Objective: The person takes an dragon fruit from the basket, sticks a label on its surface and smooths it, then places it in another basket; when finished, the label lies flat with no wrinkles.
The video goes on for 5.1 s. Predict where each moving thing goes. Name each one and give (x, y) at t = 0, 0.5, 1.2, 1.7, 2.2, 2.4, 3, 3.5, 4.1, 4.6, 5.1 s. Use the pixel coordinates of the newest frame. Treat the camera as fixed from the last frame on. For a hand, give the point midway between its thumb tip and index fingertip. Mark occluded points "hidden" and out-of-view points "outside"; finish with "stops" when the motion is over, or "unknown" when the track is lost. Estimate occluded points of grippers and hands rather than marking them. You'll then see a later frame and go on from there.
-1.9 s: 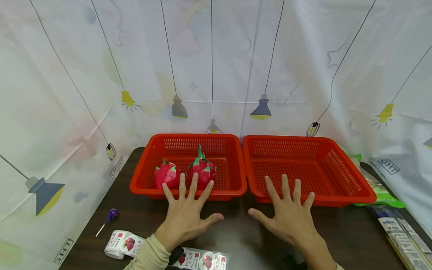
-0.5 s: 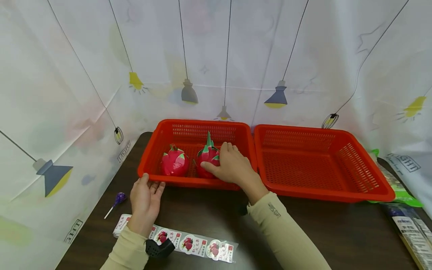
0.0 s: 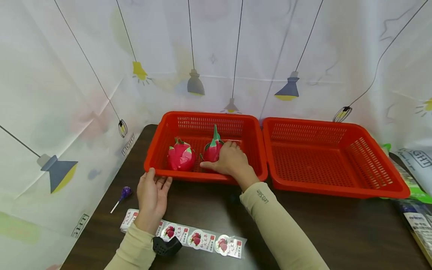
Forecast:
dragon fruit with long blue-green leaves: (214, 151) (215, 151) (245, 148) (290, 241) (279, 235) (278, 230) (279, 227) (280, 226) (281, 225) (284, 225) (299, 223)
strip of fruit labels: (183, 235) (183, 235) (183, 235) (183, 235) (183, 235) (183, 235) (183, 235) (177, 232) (178, 225) (177, 222) (183, 223)
white dragon fruit label sticker: (229, 246) (229, 246) (229, 246) (229, 246) (229, 246) (229, 246) (229, 246) (229, 246) (230, 238) (234, 230) (242, 232)
left hand: (162, 165) (163, 165) (162, 165) (162, 165) (162, 165) (162, 165) (190, 181) (218, 239) (219, 231) (223, 226) (231, 230)
right hand: (223, 154) (222, 156) (253, 153) (295, 231) (286, 228) (284, 221) (285, 216) (286, 215) (288, 213) (292, 207) (247, 224)

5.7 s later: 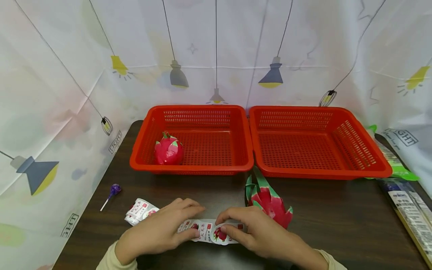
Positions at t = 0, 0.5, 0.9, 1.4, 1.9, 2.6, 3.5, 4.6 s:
dragon fruit with long blue-green leaves: (271, 206) (271, 206) (271, 206) (271, 206) (271, 206) (271, 206) (275, 214) (274, 211)
strip of fruit labels: (196, 229) (181, 242) (180, 242) (186, 229) (189, 228) (176, 221) stops
white dragon fruit label sticker: (224, 234) (218, 244) (217, 239) (232, 245) (254, 232) (280, 215) (276, 208) (274, 206)
white dragon fruit label sticker: (200, 230) (194, 242) (193, 241) (190, 229) (192, 228) hidden (189, 226) (189, 226)
left hand: (213, 221) (207, 232) (205, 229) (197, 220) (215, 200) (280, 203) (276, 195) (268, 183)
right hand: (226, 226) (221, 236) (223, 234) (237, 232) (262, 218) (294, 206) (284, 203) (288, 204)

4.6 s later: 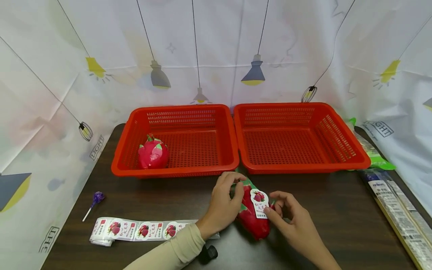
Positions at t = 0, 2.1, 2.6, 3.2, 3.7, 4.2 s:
dragon fruit with long blue-green leaves: (254, 212) (254, 209) (267, 226) (310, 139) (324, 136) (325, 136)
white dragon fruit label sticker: (260, 204) (258, 208) (265, 224) (302, 133) (316, 127) (320, 129)
left hand: (253, 182) (256, 205) (264, 218) (305, 140) (320, 134) (318, 136)

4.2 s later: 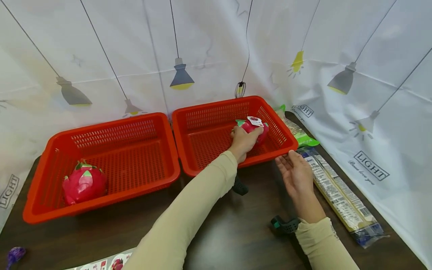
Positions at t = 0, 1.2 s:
white dragon fruit label sticker: (255, 121) (260, 135)
left hand: (255, 128) (257, 140)

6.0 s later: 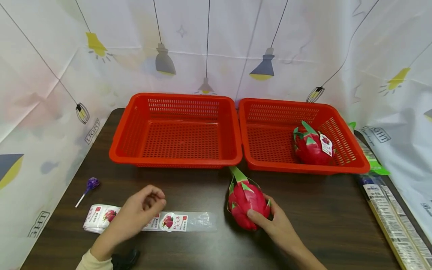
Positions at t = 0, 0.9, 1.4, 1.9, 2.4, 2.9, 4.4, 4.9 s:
pink dragon fruit with yellow-green leaves: (248, 203) (247, 202) (234, 203) stops
strip of fruit labels: (154, 222) (156, 217) (154, 218) (161, 228) (151, 239) (149, 248) (148, 216) (143, 216)
white dragon fruit label sticker: (173, 222) (173, 215) (174, 220) (181, 238) (173, 255) (169, 262) (196, 248) (213, 239)
left hand: (174, 197) (168, 214) (170, 214) (178, 223) (173, 225) (168, 235) (155, 206) (186, 206)
right hand: (259, 197) (262, 193) (255, 190) (188, 225) (182, 244) (178, 250) (210, 233) (227, 225)

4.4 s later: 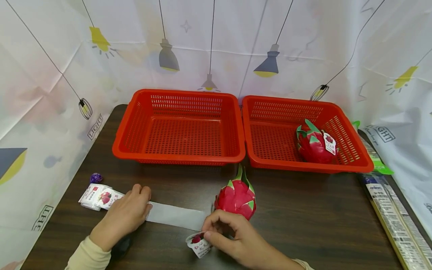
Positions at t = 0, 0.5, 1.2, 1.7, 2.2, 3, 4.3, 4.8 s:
pink dragon fruit with yellow-green leaves: (236, 200) (236, 200) (236, 200) (238, 199) (239, 199) (247, 203) stops
white dragon fruit label sticker: (198, 244) (215, 236) (228, 204) (230, 194) (234, 194) (239, 199) (235, 197) (233, 199)
left hand: (158, 202) (189, 203) (231, 194) (235, 186) (238, 187) (241, 185) (251, 197) (251, 198)
right hand: (213, 230) (230, 222) (241, 203) (235, 200) (240, 200) (249, 207) unknown

